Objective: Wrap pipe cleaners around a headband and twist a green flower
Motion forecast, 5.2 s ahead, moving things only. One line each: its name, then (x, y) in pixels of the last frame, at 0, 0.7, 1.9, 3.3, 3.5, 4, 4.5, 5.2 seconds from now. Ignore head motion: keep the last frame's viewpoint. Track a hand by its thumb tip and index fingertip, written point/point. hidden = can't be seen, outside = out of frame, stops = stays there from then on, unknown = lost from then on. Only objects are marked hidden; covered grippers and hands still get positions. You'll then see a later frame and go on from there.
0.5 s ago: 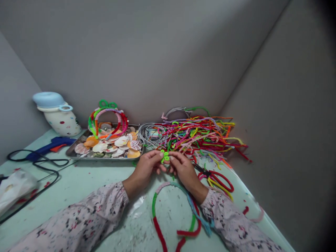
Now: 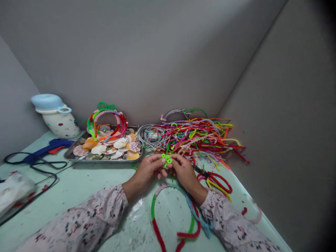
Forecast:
right hand: (170, 159)/(167, 159) (170, 165)/(165, 161) (223, 168)/(220, 170) (205, 166)/(203, 167) (204, 166)/(208, 172) (218, 177)/(211, 171) (225, 173)/(223, 175) (217, 180)/(211, 178)

